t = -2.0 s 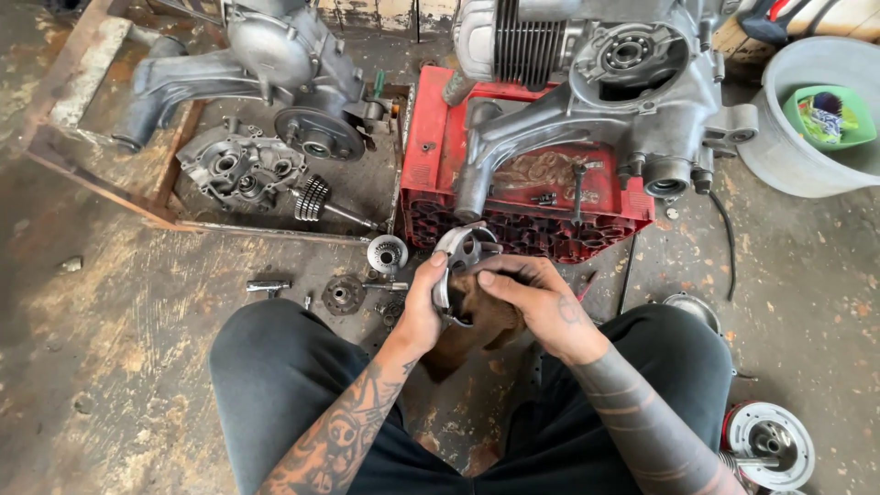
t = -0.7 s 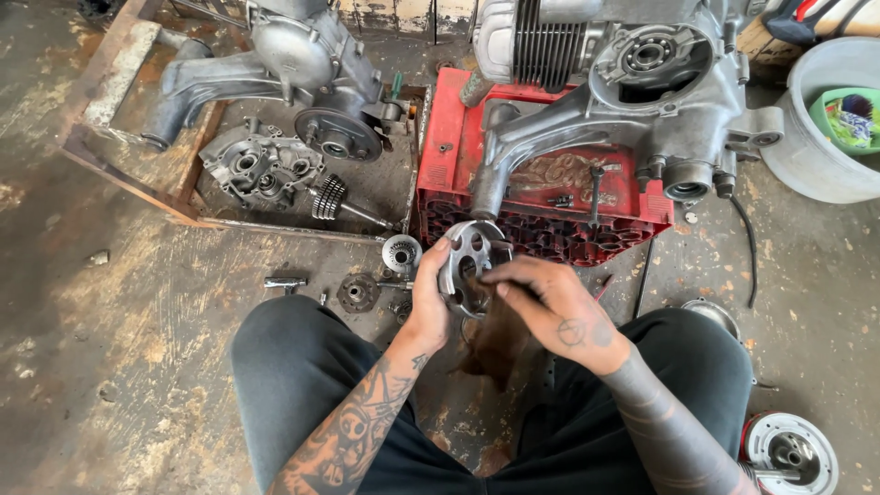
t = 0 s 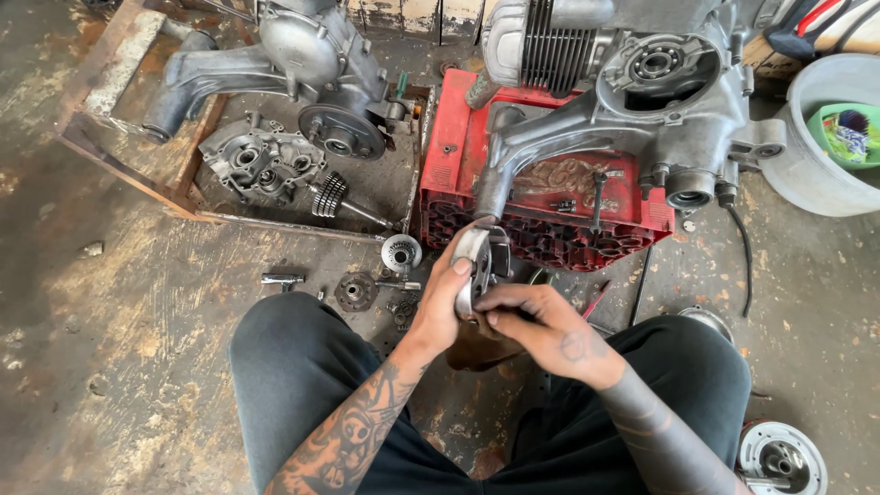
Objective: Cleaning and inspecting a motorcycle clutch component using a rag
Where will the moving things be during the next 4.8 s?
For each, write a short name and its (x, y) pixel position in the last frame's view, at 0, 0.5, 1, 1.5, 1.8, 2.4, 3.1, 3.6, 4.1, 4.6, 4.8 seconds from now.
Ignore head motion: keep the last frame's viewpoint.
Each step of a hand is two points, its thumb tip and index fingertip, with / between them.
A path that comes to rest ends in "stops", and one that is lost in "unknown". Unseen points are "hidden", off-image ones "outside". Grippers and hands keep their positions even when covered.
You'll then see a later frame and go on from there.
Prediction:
silver clutch basket: (481, 271) (490, 283) (469, 276) (469, 267) (457, 260) (479, 273) (463, 263) (466, 269) (473, 277) (467, 277) (462, 280)
brown rag: (481, 345) (511, 312) (481, 331) (507, 334) (482, 310) (489, 353) (473, 335) (497, 324) (467, 357) (483, 309) (473, 314)
left hand: (475, 272)/(493, 220) (486, 251)/(503, 231) (451, 246)/(475, 235) (463, 248)/(480, 215) (446, 244)/(471, 218) (488, 283)/(486, 214) (461, 275)/(470, 201) (455, 313)/(476, 202) (461, 331)/(478, 213) (448, 331)/(476, 209) (441, 331)/(472, 212)
right hand: (492, 318)/(477, 310) (513, 266)/(502, 249) (501, 289)/(488, 262) (515, 280)/(499, 262) (495, 298)/(483, 283) (489, 316)/(480, 307) (493, 318)/(468, 298) (497, 324)/(488, 302) (496, 313)/(479, 314) (501, 302)/(480, 290) (477, 322)/(464, 306)

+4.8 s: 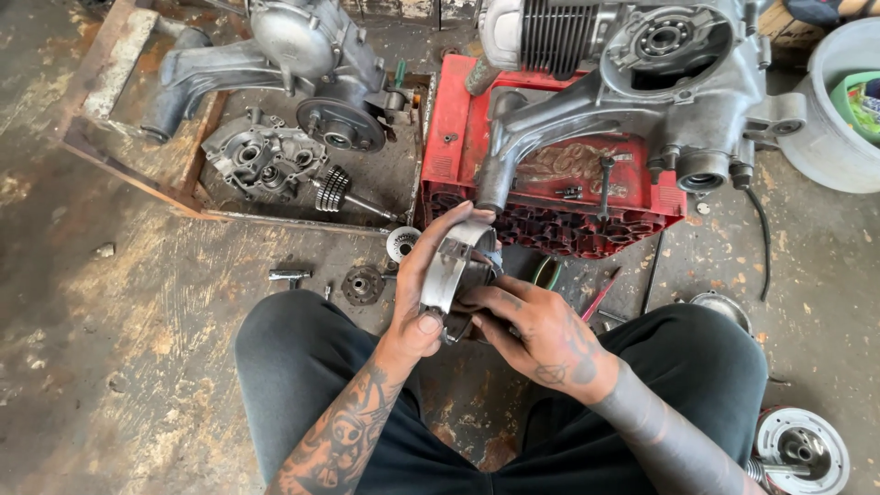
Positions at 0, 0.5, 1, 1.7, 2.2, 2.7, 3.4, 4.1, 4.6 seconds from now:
silver clutch basket: (458, 276) (462, 278) (470, 286) (478, 275) (458, 264) (510, 292) (497, 283) (496, 286) (492, 276)
brown rag: (472, 309) (465, 372) (483, 322) (480, 368) (519, 311) (524, 334) (509, 341) (519, 325) (509, 324)
left hand: (436, 330)/(467, 205) (434, 317)/(486, 212) (426, 324)/(494, 216) (456, 313)/(500, 211) (408, 248)/(487, 210) (504, 295)/(541, 238) (486, 269)/(521, 235) (496, 265)/(524, 232) (493, 285)/(497, 214)
right hand: (477, 317)/(463, 302) (483, 340)/(469, 323) (494, 323)/(475, 313) (479, 340)/(463, 335) (536, 285)/(529, 273) (517, 276)/(531, 274) (506, 287)/(500, 275) (519, 248)/(534, 258) (509, 270)/(519, 262)

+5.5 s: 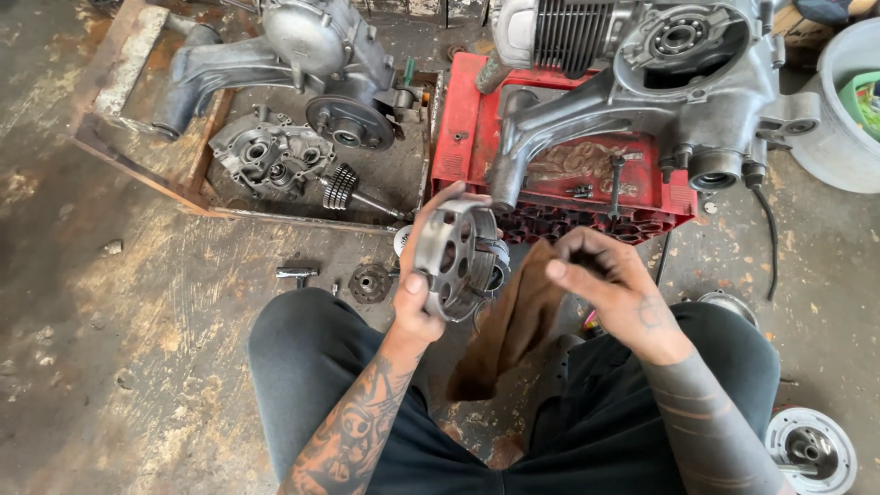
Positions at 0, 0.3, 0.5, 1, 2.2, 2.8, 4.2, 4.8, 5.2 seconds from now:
silver clutch basket: (457, 257) (476, 264) (491, 269) (498, 278) (471, 301) (440, 250) (476, 252) (476, 257) (489, 259)
brown rag: (512, 322) (511, 301) (504, 307) (470, 373) (490, 358) (498, 310) (508, 303) (531, 300) (577, 278)
left hand: (415, 284)/(464, 185) (460, 295)/(486, 196) (483, 300)/(498, 202) (485, 322)/(508, 215) (451, 359)/(485, 230) (374, 245)/(452, 199) (454, 219)/(471, 231) (443, 249)/(458, 207) (463, 252)/(488, 195)
right hand: (547, 274)/(551, 275) (522, 286)/(525, 281) (498, 303)/(494, 294) (485, 325)/(491, 313) (505, 342)/(503, 334) (533, 288)/(546, 291) (511, 270)/(511, 265) (598, 215)/(564, 222) (594, 241)/(619, 229)

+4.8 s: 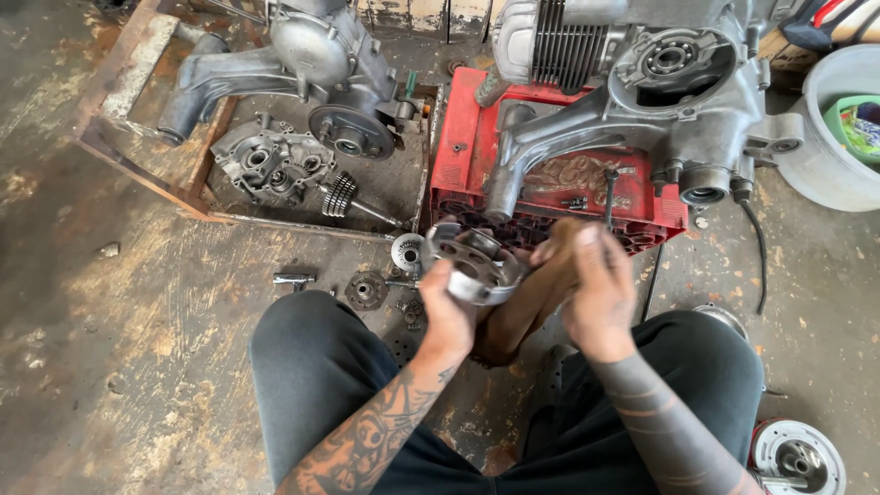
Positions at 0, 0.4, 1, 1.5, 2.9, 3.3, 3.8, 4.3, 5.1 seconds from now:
silver clutch basket: (473, 263) (486, 264) (497, 282) (485, 279) (480, 268) (506, 282) (484, 270) (491, 273) (484, 276)
brown rag: (525, 305) (571, 284) (519, 329) (515, 329) (514, 341) (536, 344) (509, 329) (525, 333) (512, 339)
left hand: (441, 253)/(456, 214) (460, 256)/(486, 203) (507, 287)/(494, 207) (490, 315)/(484, 203) (471, 286)/(477, 205) (503, 277)/(503, 230) (451, 252)/(482, 221) (470, 266)/(495, 227) (456, 260)/(483, 227)
right hand: (591, 224)/(558, 230) (587, 249)/(611, 238) (524, 292)/(511, 279) (505, 314)/(492, 305) (502, 319)/(490, 323) (500, 290)/(498, 273) (518, 291)/(500, 290) (506, 299)/(498, 297) (503, 308)/(492, 298)

